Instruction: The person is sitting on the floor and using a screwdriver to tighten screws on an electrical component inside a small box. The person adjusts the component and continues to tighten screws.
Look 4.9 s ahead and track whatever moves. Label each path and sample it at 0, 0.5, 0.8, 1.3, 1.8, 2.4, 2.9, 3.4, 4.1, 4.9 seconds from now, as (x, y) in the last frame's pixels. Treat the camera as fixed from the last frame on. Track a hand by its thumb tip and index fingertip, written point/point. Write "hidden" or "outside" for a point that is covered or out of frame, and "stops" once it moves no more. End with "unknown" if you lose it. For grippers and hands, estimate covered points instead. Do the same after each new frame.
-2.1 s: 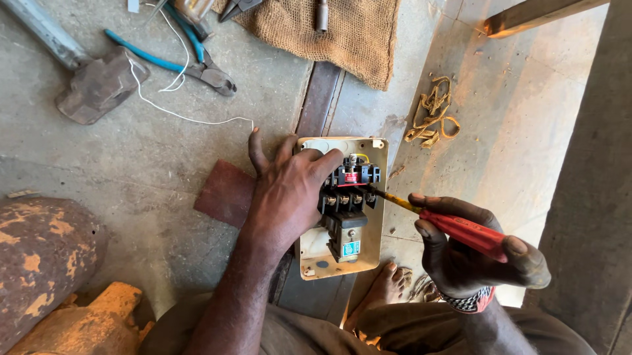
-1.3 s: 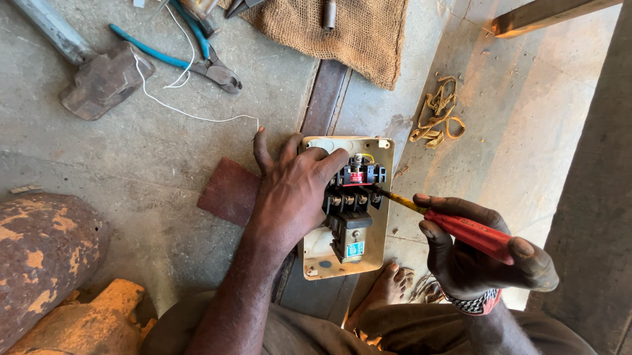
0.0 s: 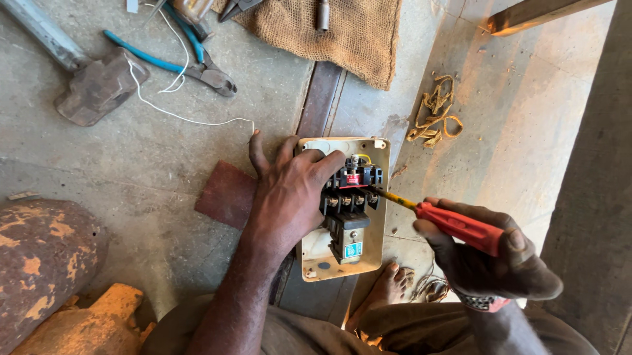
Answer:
red-handled screwdriver with yellow shaft: (437, 218) (410, 171) (436, 162) (453, 147) (457, 140) (449, 126) (456, 114) (450, 117) (433, 127) (442, 149)
left hand: (323, 205)/(342, 154) (302, 164)/(329, 119) (303, 166)/(333, 115) (325, 169)/(345, 111) (333, 164)/(349, 105) (316, 157)/(343, 96) (324, 153)/(346, 88) (313, 154)/(344, 91) (295, 160)/(326, 94) (312, 179)/(327, 105)
right hand: (433, 223)/(483, 203) (410, 170)/(482, 161) (426, 171)/(530, 155) (454, 161)/(569, 143) (451, 157)/(568, 128) (438, 135)/(565, 101) (455, 138)/(511, 81) (444, 124)/(486, 80) (422, 144)/(479, 90) (498, 174)/(560, 128)

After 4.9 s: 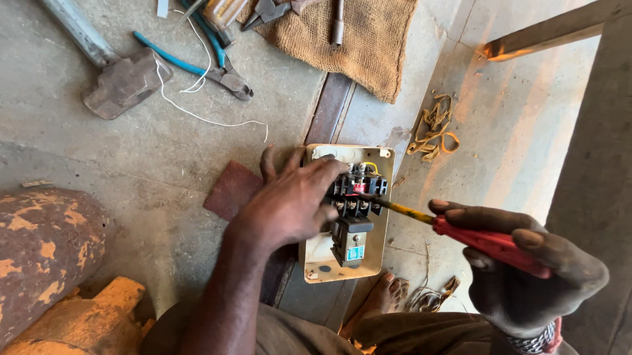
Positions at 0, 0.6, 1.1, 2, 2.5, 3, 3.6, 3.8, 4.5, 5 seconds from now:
red-handled screwdriver with yellow shaft: (449, 230) (429, 263) (401, 242) (397, 236) (401, 242) (394, 233) (385, 241) (387, 234) (386, 247) (387, 237)
left hand: (330, 218)/(347, 155) (312, 192)/(331, 174) (318, 201)/(333, 175) (315, 195)/(333, 177) (328, 204)/(338, 175) (321, 199)/(328, 184) (319, 201)/(329, 175) stops
right hand: (489, 253)/(533, 236) (465, 269)/(499, 256) (419, 256)/(437, 242) (406, 249)/(433, 219) (398, 239)/(423, 226) (395, 240)/(459, 259) (383, 248)/(441, 258) (384, 251)/(447, 264) (384, 250)/(417, 258) (379, 242)/(429, 264)

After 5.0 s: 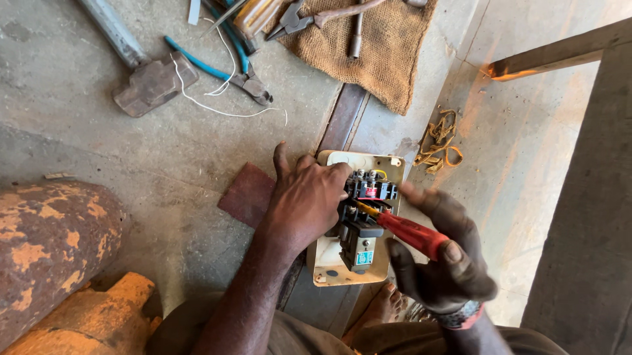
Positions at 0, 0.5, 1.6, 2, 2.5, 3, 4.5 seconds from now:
red-handled screwdriver with yellow shaft: (398, 226) (402, 229) (393, 231) (396, 228) (417, 247) (482, 250) (448, 222)
left hand: (330, 198)/(341, 174) (328, 196)/(343, 169) (325, 198)/(347, 170) (328, 190)/(346, 168) (336, 180)/(356, 161) (348, 190)/(355, 166) (339, 190)/(360, 163)
right hand: (388, 235)/(440, 243) (393, 232)/(469, 249) (389, 245)/(396, 225) (399, 229)/(406, 221) (397, 258)/(398, 230) (479, 254)/(522, 234) (446, 235)/(484, 215)

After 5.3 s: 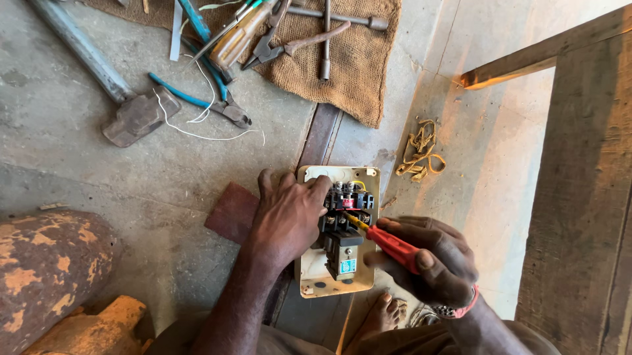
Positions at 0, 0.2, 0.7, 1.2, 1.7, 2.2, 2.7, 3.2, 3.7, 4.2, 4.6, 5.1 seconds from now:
red-handled screwdriver with yellow shaft: (382, 240) (381, 244) (375, 245) (379, 245) (371, 249) (381, 233) (379, 239) (378, 240) (372, 249) (366, 240) (362, 242) (370, 237)
right hand: (366, 261)/(416, 247) (370, 250)/(409, 252) (370, 259)/(403, 268) (361, 257)/(407, 263) (367, 264)/(364, 244) (367, 243)/(421, 246) (374, 237)/(405, 254) (366, 252)/(417, 245) (359, 249)/(384, 264) (357, 246)/(359, 239) (367, 275)/(346, 261) (378, 262)/(373, 252)

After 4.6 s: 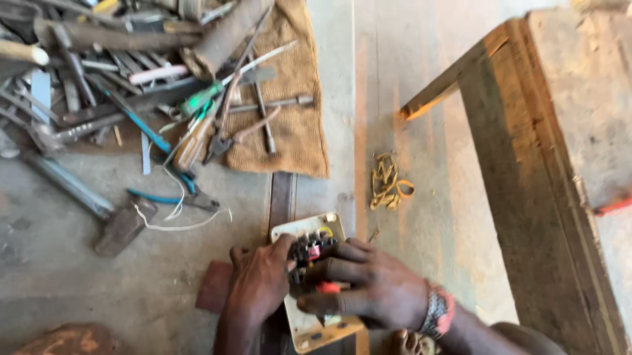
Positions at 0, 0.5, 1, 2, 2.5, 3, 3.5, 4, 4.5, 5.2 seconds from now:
red-handled screwdriver with yellow shaft: (324, 285) (326, 278) (345, 278) (372, 264) (352, 268) (359, 270) (364, 270) (365, 274) (370, 276) (353, 273)
right hand: (338, 314)/(310, 306) (342, 299)/(329, 291) (354, 294)/(346, 290) (388, 275)/(392, 254) (352, 293)/(365, 272) (372, 277)/(375, 268) (379, 265)/(363, 246) (395, 284)/(371, 259) (377, 283)/(376, 256) (359, 287)/(369, 282)

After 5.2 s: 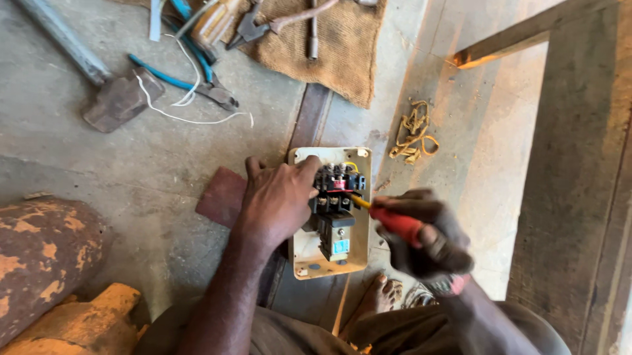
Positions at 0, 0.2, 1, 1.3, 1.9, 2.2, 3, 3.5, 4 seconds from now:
left hand: (308, 196)/(315, 170) (304, 198)/(310, 170) (309, 194)/(313, 170) (299, 196)/(310, 168) (294, 193)/(310, 168) (290, 193)/(308, 165) (296, 195)/(309, 169) (292, 191)/(308, 167) (297, 190)/(305, 167)
right hand: (382, 232)/(414, 231) (374, 230)/(394, 222) (380, 227)/(398, 221) (380, 222)/(383, 206) (372, 227)/(404, 227) (373, 221)/(401, 210) (368, 234)/(372, 228) (373, 234)/(382, 224) (377, 222)/(372, 221)

